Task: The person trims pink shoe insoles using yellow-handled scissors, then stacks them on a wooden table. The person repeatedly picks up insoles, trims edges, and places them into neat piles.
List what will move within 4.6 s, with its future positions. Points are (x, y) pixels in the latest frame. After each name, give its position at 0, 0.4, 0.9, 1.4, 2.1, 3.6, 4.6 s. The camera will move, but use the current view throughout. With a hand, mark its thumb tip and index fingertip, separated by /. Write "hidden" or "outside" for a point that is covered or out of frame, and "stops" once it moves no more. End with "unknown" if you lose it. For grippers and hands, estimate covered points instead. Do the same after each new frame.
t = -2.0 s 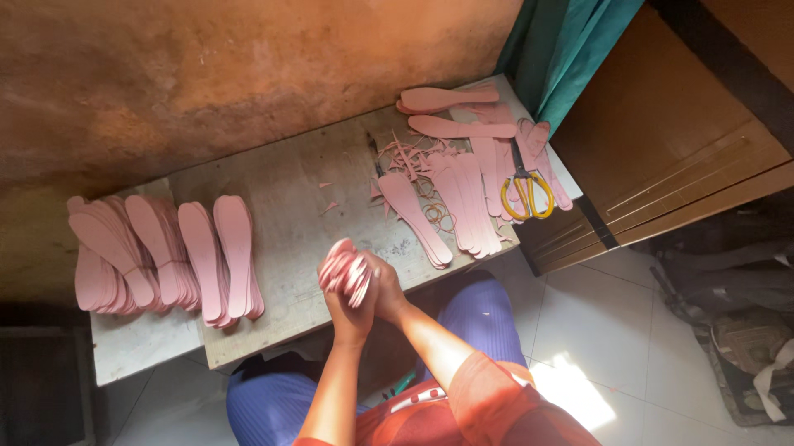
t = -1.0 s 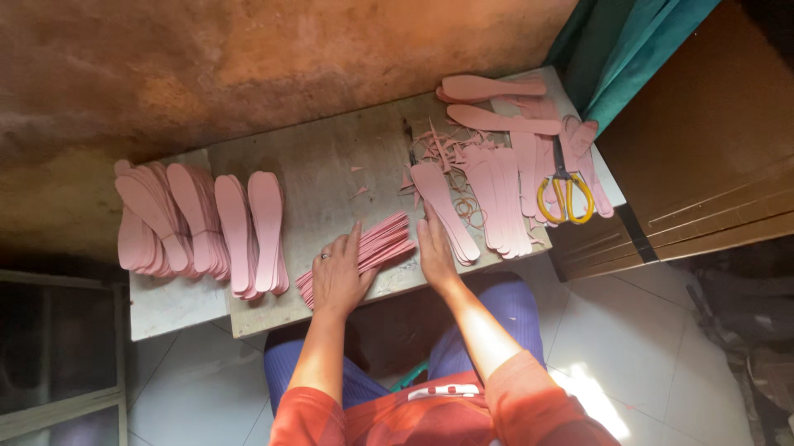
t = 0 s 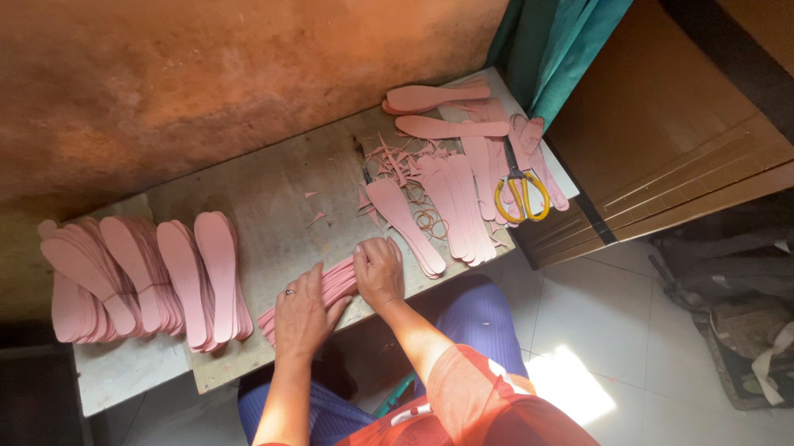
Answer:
thick stack of pink insoles: (333, 284) (328, 291) (282, 259) (275, 263) (275, 274) stops
thin stack of pink insoles: (404, 224) (404, 224) (404, 224) (404, 224) (404, 224) (352, 248) (343, 242)
left hand: (347, 299)/(315, 264) (325, 318)/(294, 298) (286, 261)/(303, 286) (278, 268)/(269, 292) (355, 267)/(318, 241) (359, 278)/(341, 247) (360, 278)/(343, 247)
right hand: (358, 248)/(360, 249) (355, 247)/(357, 247) (357, 243)/(379, 209) (358, 265)/(359, 247) (500, 286)/(502, 278) (384, 282)/(381, 269) (449, 255)/(477, 229)

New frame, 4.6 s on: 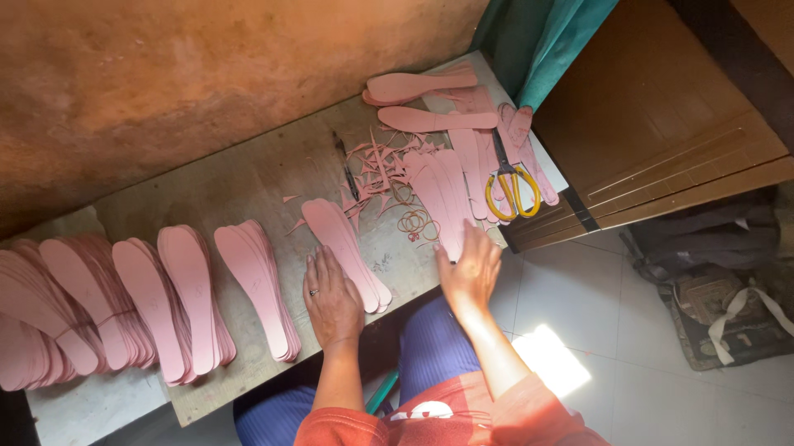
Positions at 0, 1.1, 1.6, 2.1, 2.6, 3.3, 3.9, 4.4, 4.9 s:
fanned stack of pink insoles: (444, 201) (440, 198) (495, 208) (405, 218) (381, 230) (356, 309) (364, 322) (377, 320) (383, 324)
left hand: (344, 277)/(324, 247) (346, 273)/(324, 251) (346, 271)/(324, 251) (344, 274)/(321, 251) (351, 270)/(328, 248) (379, 310)/(378, 301) (373, 315)/(373, 304) (379, 316)/(385, 304) (388, 324)/(384, 308)
right hand: (437, 249)/(464, 221) (460, 235)/(468, 219) (471, 231)/(478, 226) (425, 265)/(425, 259) (410, 269)/(412, 252) (389, 286)/(394, 267) (392, 290)/(391, 280) (398, 291)/(398, 272) (397, 297)/(393, 281)

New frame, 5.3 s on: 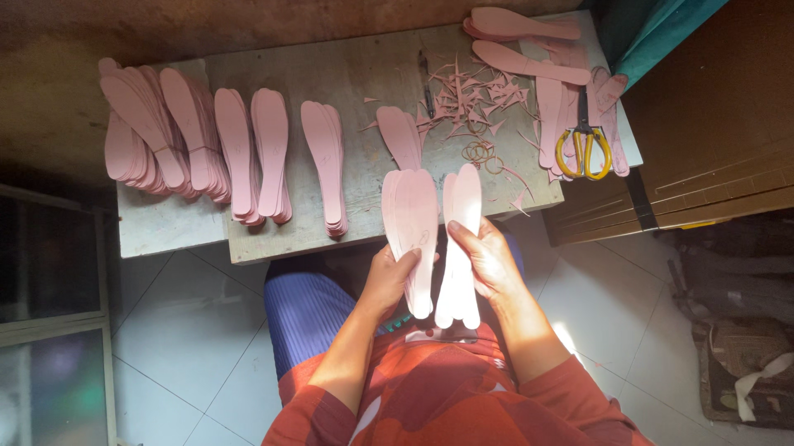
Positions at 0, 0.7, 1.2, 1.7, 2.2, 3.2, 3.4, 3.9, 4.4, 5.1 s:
thin stack of pink insoles: (402, 146) (402, 146) (402, 146) (402, 146) (412, 155) (422, 234) (424, 245) (433, 251) (464, 240) (437, 255)
fanned stack of pink insoles: (422, 243) (421, 243) (430, 244) (446, 265) (381, 250) (369, 230) (368, 232) (369, 240) (382, 246) (375, 244)
left hand: (419, 251)/(426, 241) (412, 246)/(417, 244) (413, 245)/(421, 245) (447, 297)/(432, 258) (390, 266)/(387, 263) (414, 249)/(401, 252) (416, 256)/(399, 255) (417, 261)/(399, 257) (410, 261)/(400, 257) (419, 263)/(403, 258)
right hand: (453, 224)/(449, 214) (457, 223)/(454, 220) (452, 227)/(448, 218) (432, 248)/(471, 208) (410, 200)/(433, 181) (421, 275)/(408, 264) (428, 254)/(431, 240) (441, 248)/(436, 234) (463, 238)/(467, 225) (444, 245)/(440, 230)

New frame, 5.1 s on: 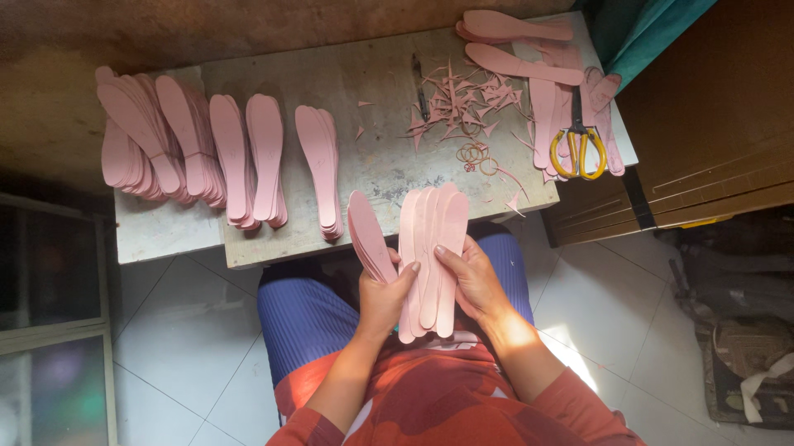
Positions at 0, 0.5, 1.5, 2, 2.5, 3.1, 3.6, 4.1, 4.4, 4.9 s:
thin stack of pink insoles: (431, 256) (435, 256) (435, 262) (442, 267) (412, 250) (462, 232) (464, 217) (450, 204) (470, 214) (425, 247)
fanned stack of pink insoles: (372, 248) (355, 244) (390, 252) (367, 241) (357, 238) (375, 230) (405, 248) (429, 272) (403, 268) (395, 261)
left hand: (416, 266)/(400, 261) (405, 260)/(386, 256) (415, 264)/(413, 257) (396, 261)/(390, 247) (389, 251)/(388, 255) (363, 234)/(389, 223) (394, 244)/(424, 243) (439, 271)/(449, 286) (404, 251)/(417, 255) (400, 249)/(414, 253)
right hand: (441, 248)/(436, 232) (461, 245)/(454, 233) (426, 258)/(419, 245) (413, 273)/(413, 258) (410, 292)/(417, 268) (458, 265)/(446, 256) (463, 253)/(448, 231) (463, 237)/(445, 220) (472, 240)/(452, 230) (436, 274)/(419, 258)

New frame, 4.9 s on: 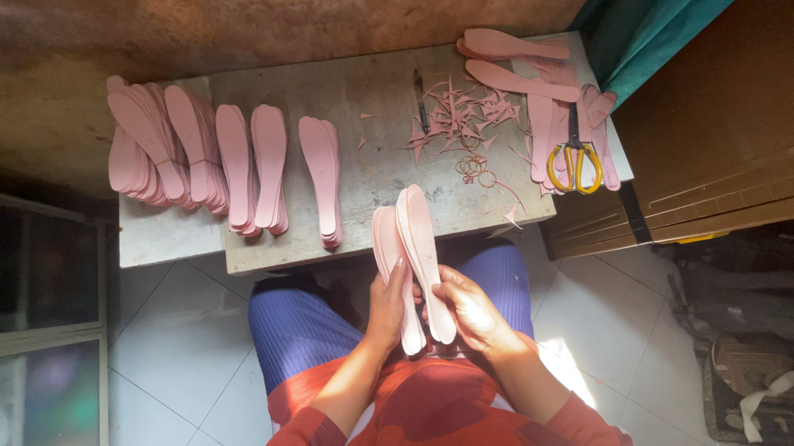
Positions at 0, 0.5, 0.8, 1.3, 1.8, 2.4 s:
thin stack of pink insoles: (424, 260) (410, 272) (396, 279) (396, 260) (424, 262) (491, 125)
fanned stack of pink insoles: (395, 273) (393, 269) (384, 271) (388, 261) (419, 262) (489, 128)
left hand: (400, 261)/(414, 266) (414, 267)/(419, 261) (397, 267)/(408, 265) (402, 258)/(409, 246) (401, 227)/(394, 211) (444, 226)/(433, 186)
right hand: (435, 287)/(418, 270) (420, 301)/(412, 276) (413, 307)/(411, 273) (416, 312)/(421, 282) (443, 307)/(454, 295) (519, 159)/(530, 142)

